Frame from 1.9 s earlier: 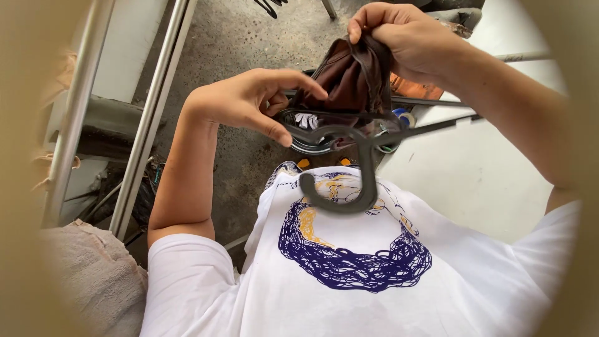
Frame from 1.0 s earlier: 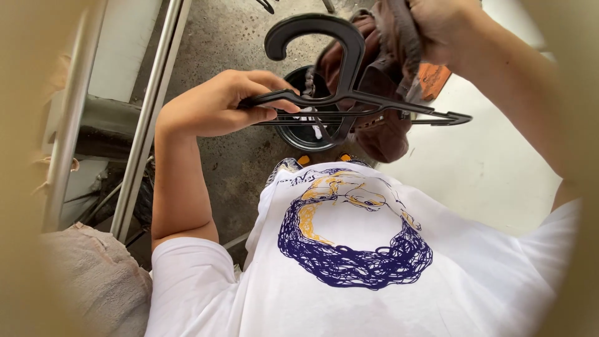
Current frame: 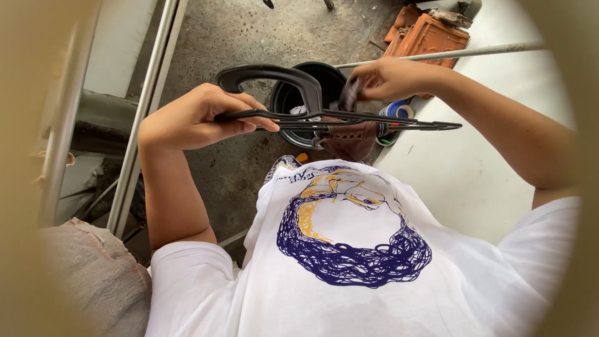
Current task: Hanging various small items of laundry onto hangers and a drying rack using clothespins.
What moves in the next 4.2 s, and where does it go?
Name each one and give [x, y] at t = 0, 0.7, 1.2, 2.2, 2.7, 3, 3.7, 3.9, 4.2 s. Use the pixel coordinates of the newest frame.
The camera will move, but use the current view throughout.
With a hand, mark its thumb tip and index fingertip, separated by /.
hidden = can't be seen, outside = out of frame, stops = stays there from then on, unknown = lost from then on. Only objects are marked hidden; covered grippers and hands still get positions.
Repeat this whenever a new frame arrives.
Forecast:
brown underwear: [348, 131] [348, 50] [339, 40] [322, 71] [314, 98] [316, 102] [316, 103] [316, 93] [284, 60]
black plastic hanger: [323, 116] [326, 30] [306, 24] [333, 24] [315, 40] [318, 46] [309, 19] outside outside
left hand: [247, 133]/[274, 125] [263, 93]/[274, 85] [262, 81]/[273, 75] [271, 93]/[283, 85] [258, 97]/[268, 89] [257, 103]/[266, 91] [190, 74]/[128, 53] [163, 55]/[76, 34] [138, 35]/[62, 11]
right hand: [360, 99]/[349, 89] [331, 71]/[358, 72] [329, 56]/[338, 45] [286, 112]/[292, 100] [350, 52]/outside [346, 19]/[319, 8] [338, 16]/[329, 20] outside outside/[287, 3]

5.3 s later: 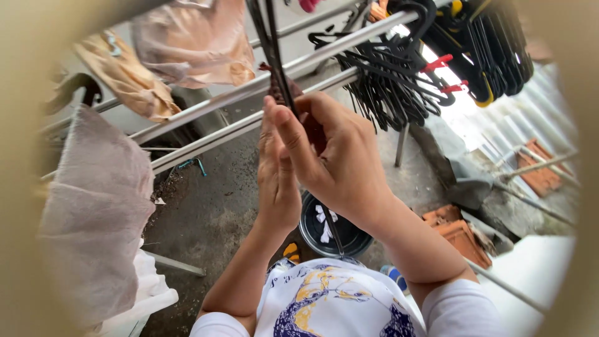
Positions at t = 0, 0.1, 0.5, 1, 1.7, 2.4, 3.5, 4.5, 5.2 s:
brown underwear: [284, 92] [276, 94] [241, 127] [241, 127] [241, 127] [241, 127] hidden hidden hidden
black plastic hanger: [279, 75] [273, 85] [226, 147] [226, 147] [226, 147] hidden hidden hidden hidden
black plastic hanger: hidden hidden hidden hidden hidden hidden hidden [465, 32] [490, 89]
left hand: [283, 151]/[277, 104] [279, 170]/[265, 123] [301, 319]/[305, 285] [366, 297]/[379, 266] [439, 181]/[440, 141] [484, 116]/[466, 81] [469, 73]/[461, 47] [461, 75]/[459, 51] [471, 87]/[470, 62]
right hand: [278, 116]/[291, 116] [284, 128]/[293, 116] [311, 183]/[310, 153] [412, 204]/[389, 187] [469, 189]/[468, 184] [522, 101]/[522, 105] [477, 75]/[493, 69] [492, 65]/[499, 62] [533, 130]/[543, 131]

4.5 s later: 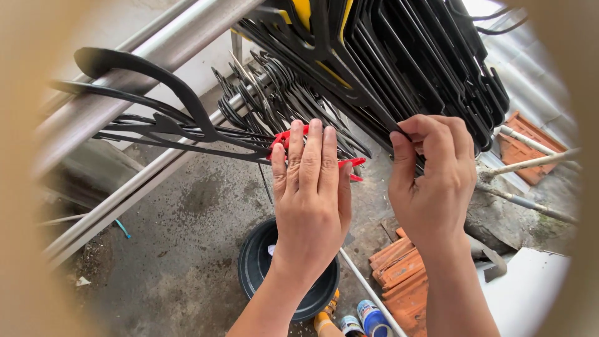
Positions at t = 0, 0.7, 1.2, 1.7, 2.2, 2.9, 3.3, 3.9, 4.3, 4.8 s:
black plastic hanger: [342, 75] [406, 169] [432, 315] outside outside [270, 292] [271, 265] [266, 256] [267, 264] [263, 290]
white ankle sock: hidden hidden hidden hidden hidden [274, 253] [274, 253] [268, 244] [277, 274] [305, 318]
white ankle sock: hidden hidden hidden hidden hidden [275, 267] [275, 267] [275, 260] [271, 281] [286, 324]
left hand: [344, 167]/[328, 129] [363, 187]/[350, 147] [374, 274]/[371, 242] [358, 314]/[368, 294] [304, 325]/[313, 305] [248, 295]/[251, 290] [248, 282]/[250, 276] [251, 272]/[251, 266] [251, 278]/[254, 268] [257, 298]/[262, 296]
right hand: [400, 131]/[408, 131] [477, 251]/[493, 257] outside outside outside [308, 317]/[312, 317] [270, 292]/[272, 279] [266, 283]/[274, 277] [267, 291]/[270, 286] outside/[275, 332]

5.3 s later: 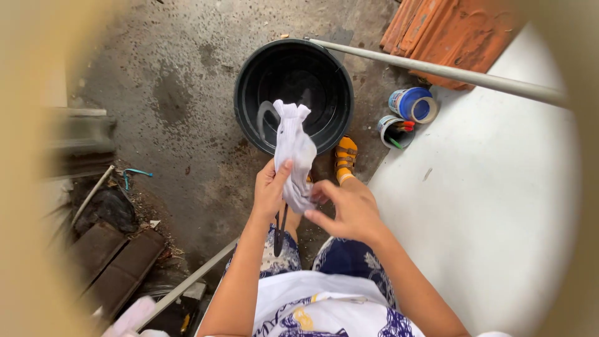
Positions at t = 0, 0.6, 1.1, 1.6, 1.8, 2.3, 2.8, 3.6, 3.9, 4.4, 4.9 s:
black plastic hanger: [279, 178] [296, 137] [248, 144] [247, 122] [266, 156] [250, 130] [166, 269] outside [223, 332] [243, 252] [346, 249]
white ankle sock: [292, 150] [307, 178] [304, 176] [271, 176] [276, 213] [281, 203] [306, 249] [339, 223] [326, 202] [303, 218] [314, 245]
white ankle sock: [299, 178] [325, 182] [354, 147] [365, 162] [360, 170] [394, 186] [413, 230] [447, 196] [357, 228] hidden hidden
left hand: [287, 163]/[296, 157] [285, 184]/[310, 171] [305, 204]/[289, 166] [229, 196]/[251, 179] [281, 248]/[264, 205] [244, 195]/[271, 167] [298, 321]/[231, 296] [256, 328]/[282, 327] [231, 285]/[272, 261] [203, 277]/[220, 205] outside/[331, 303]
right hand: [308, 215]/[313, 195] [313, 165]/[308, 152] [310, 195]/[345, 153] [391, 156]/[395, 169] [318, 226]/[332, 179] [313, 275]/[327, 255] [324, 331]/outside [490, 243]/[437, 187] [334, 253]/[322, 208] [300, 203]/[279, 166] [337, 207]/[260, 206]

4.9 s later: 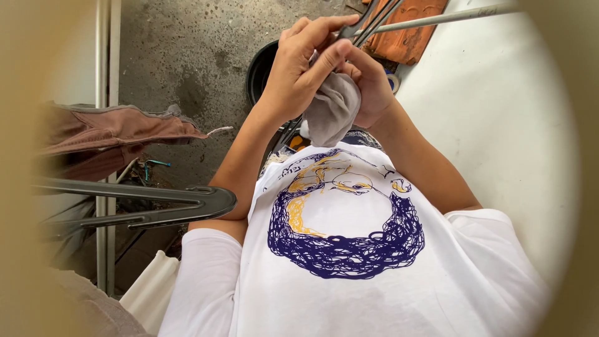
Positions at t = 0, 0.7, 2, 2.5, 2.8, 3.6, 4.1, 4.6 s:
black plastic hanger: [354, 30] [369, 60] [374, 57] [371, 51] [359, 40] [301, 18] [250, 20] [265, 22]
white ankle sock: [331, 110] [322, 49] [301, 93] [304, 73] [322, 85] [289, 71] [292, 44] [290, 29]
white ankle sock: hidden [344, 90] [345, 78] [344, 77] [345, 64] [318, 81] [345, 62] [333, 47]
left hand: [343, 46]/[352, 20] [310, 54]/[302, 32] [296, 76]/[295, 70] [313, 71]/[310, 60] [321, 78]/[320, 49] [284, 43]/[280, 34] [257, 23]/[255, 4] [269, 34]/[273, 29]
right hand: [348, 42]/[314, 56] [346, 42]/[338, 58] [356, 28]/[351, 47] [355, 29]/[346, 47] [357, 13]/[347, 33] [298, 69]/[302, 61] [324, 53]/[329, 51] [310, 44]/[316, 24]

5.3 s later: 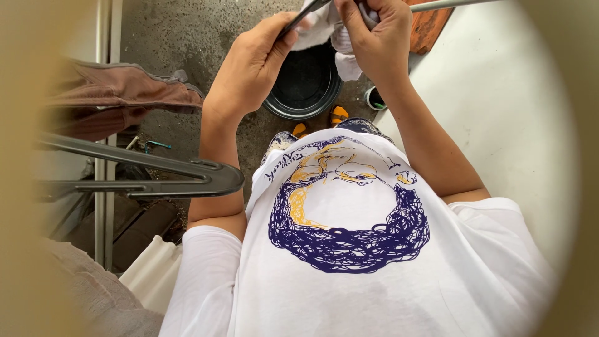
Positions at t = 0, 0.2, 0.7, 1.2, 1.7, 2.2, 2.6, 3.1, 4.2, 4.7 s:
black plastic hanger: [304, 14] [283, 4] [299, 2] [311, 14] [317, 22] [316, 26] [305, 19] [321, 25] [301, 12] [298, 19]
white ankle sock: [314, 28] [310, 38] [309, 37] [308, 47] [312, 59] [317, 62] [312, 63] [310, 60] [307, 54] [304, 63]
white ankle sock: [348, 45] [356, 26] [370, 45] [369, 33] [359, 27] [361, 20] [364, 14] [351, 49] [349, 29] [370, 16]
left hand: [296, 34]/[302, 21] [282, 27]/[286, 23] [284, 35]/[283, 40] [287, 50]/[282, 48] [294, 58]/[289, 58] [297, 62]/[297, 58] [286, 53]/[288, 64] [294, 55]/[285, 60] [281, 45]/[282, 55] [276, 49]/[278, 55]
right hand: outside/[339, 10] [354, 7]/[358, 11] [396, 22]/[390, 1] [379, 24]/outside [364, 6]/outside outside outside [360, 19]/[360, 17] [366, 22]/[357, 3] outside

